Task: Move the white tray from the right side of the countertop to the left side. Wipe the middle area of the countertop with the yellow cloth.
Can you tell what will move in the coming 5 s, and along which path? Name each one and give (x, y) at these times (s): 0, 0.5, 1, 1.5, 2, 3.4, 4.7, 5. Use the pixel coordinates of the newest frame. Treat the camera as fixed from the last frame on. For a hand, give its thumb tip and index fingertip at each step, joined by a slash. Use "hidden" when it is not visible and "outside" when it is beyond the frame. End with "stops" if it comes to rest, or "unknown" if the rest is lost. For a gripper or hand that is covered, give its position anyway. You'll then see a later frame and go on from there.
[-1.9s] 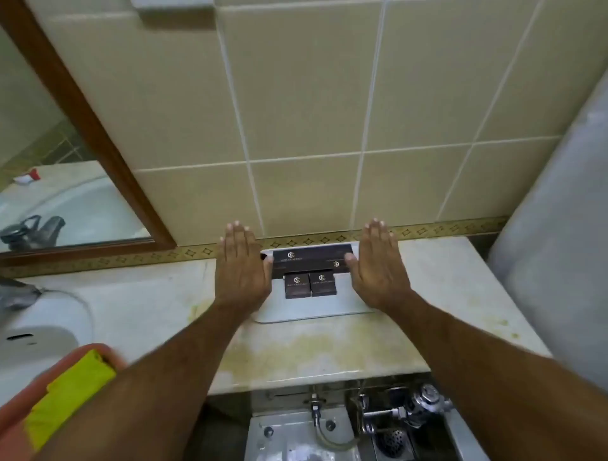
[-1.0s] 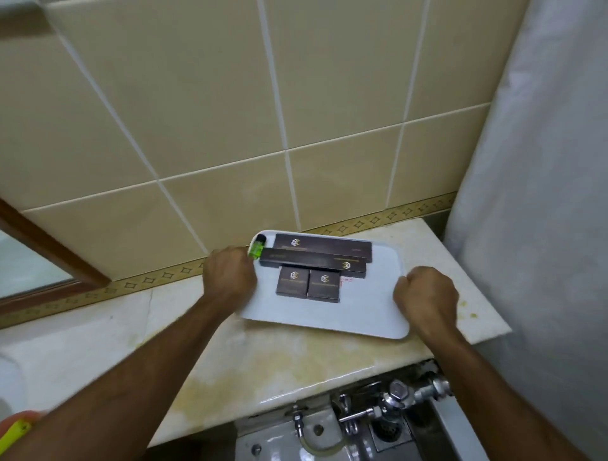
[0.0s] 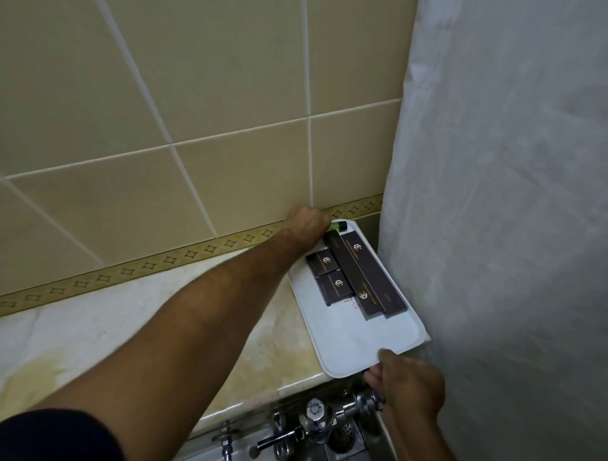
white tray with toiletries: (355, 298) (349, 288) stops
yellow cloth: outside outside outside outside outside (264, 306) (221, 378) (91, 420)
left hand: (312, 225)/(314, 225) (72, 409)/(61, 424) outside outside outside outside (42, 386)/(35, 353) outside
right hand: (378, 358)/(378, 365) (350, 360)/(333, 401) outside outside outside (227, 304)/(227, 280) (160, 392)/(194, 354) outside/(32, 420)

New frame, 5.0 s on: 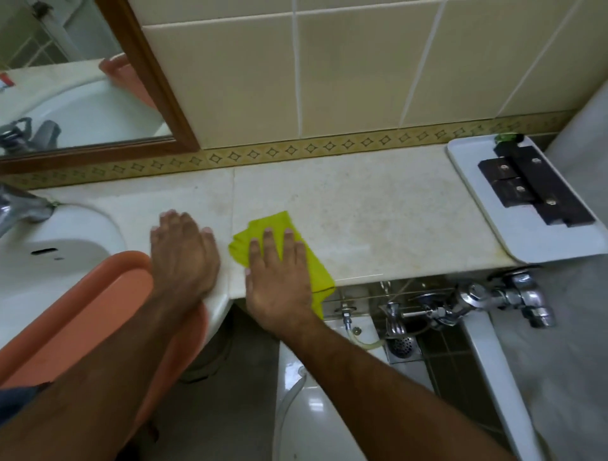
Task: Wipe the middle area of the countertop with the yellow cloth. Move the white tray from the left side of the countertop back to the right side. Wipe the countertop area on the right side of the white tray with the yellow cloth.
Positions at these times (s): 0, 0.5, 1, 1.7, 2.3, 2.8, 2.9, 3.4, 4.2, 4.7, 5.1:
white tray with toiletries: (527, 198) (527, 198) (527, 198) (527, 198) (527, 198) (524, 206) (524, 206) (507, 178) (359, 186) stops
yellow cloth: (280, 263) (436, 237) (368, 247) (240, 260) (228, 245) (228, 245) (228, 245) (228, 245) (228, 245) (236, 264) (346, 254)
left hand: (203, 230)/(180, 221) (202, 229)/(182, 213) (209, 220)/(192, 200) (185, 229)/(168, 214) (434, 157)/(411, 168) (456, 154)/(452, 157) (456, 152)/(451, 155) (410, 151)/(401, 165) (297, 220)/(297, 236) (227, 214)/(219, 215) (404, 199)/(387, 200)
right hand: (250, 275)/(258, 247) (416, 223)/(412, 202) (338, 236)/(353, 212) (203, 255)/(209, 222) (574, 245)/(569, 274) (557, 254)/(549, 267) (558, 252)/(550, 264) (596, 217)/(602, 237) (427, 177)/(428, 176) (388, 257)/(390, 256) (353, 274)/(346, 221)

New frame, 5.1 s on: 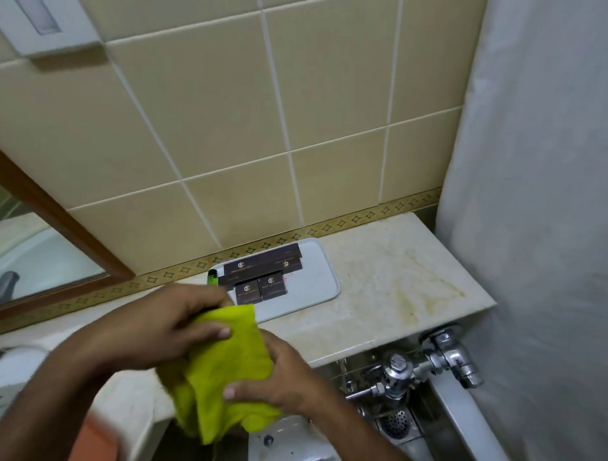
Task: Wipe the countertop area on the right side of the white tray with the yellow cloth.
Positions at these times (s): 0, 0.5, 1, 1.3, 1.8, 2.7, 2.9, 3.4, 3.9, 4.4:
yellow cloth: (220, 371) (363, 298) (374, 295) (381, 263) (452, 270) (407, 313) (356, 335) (173, 385) (128, 395) (159, 380)
left hand: (231, 328)/(228, 326) (357, 247)/(355, 241) (319, 274)/(317, 263) (326, 266)/(318, 254) (328, 262)/(313, 248) (261, 301)/(244, 282) (125, 394)/(93, 388) (76, 445)/(55, 433) (51, 433)/(28, 426) (121, 349)/(119, 346)
right hand: (223, 390)/(234, 333) (377, 299)/(383, 299) (338, 297)/(337, 269) (352, 260)/(344, 245) (423, 261)/(439, 237) (381, 323)/(395, 303) (325, 345)/(340, 320) (125, 401)/(142, 365) (143, 359)/(145, 377) (168, 385)/(225, 411)

